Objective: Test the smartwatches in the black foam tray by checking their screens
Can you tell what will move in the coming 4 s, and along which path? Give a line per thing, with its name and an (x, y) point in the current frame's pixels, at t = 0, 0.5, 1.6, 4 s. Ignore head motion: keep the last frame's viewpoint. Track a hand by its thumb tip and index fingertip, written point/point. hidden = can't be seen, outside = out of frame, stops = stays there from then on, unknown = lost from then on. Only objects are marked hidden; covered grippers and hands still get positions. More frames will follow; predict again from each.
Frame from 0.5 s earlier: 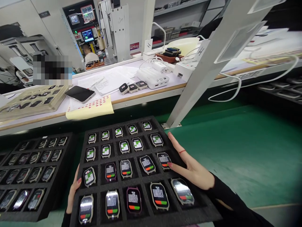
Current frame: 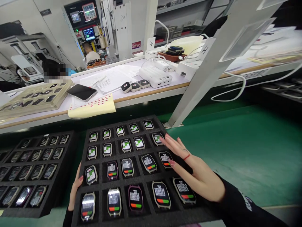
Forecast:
black foam tray of smartwatches: (130, 166) (130, 166) (131, 167) (129, 147)
left hand: (83, 174)/(83, 161) (83, 173)/(83, 162) (83, 173)/(85, 159) (78, 183)/(81, 169)
right hand: (172, 157)/(166, 136) (174, 157)/(171, 135) (143, 182)/(124, 169) (182, 156)/(180, 139)

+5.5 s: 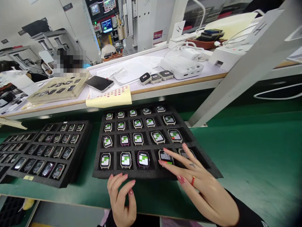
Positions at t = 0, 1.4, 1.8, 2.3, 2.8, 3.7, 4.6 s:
silver smartwatch: (105, 161) (105, 161) (105, 161) (108, 163) (109, 139) (130, 117) (131, 119)
silver smartwatch: (186, 153) (186, 153) (186, 153) (189, 160) (172, 132) (152, 113) (151, 115)
left hand: (125, 189)/(133, 183) (102, 169)/(105, 163) (109, 160)/(107, 150) (107, 170)/(112, 155) (112, 146)/(111, 128) (130, 118)/(129, 106) (131, 118)/(131, 108)
right hand: (180, 177)/(161, 163) (226, 158)/(207, 156) (190, 145)/(188, 155) (187, 147)/(188, 156) (172, 121)/(166, 128) (150, 107)/(144, 104) (149, 108)/(143, 106)

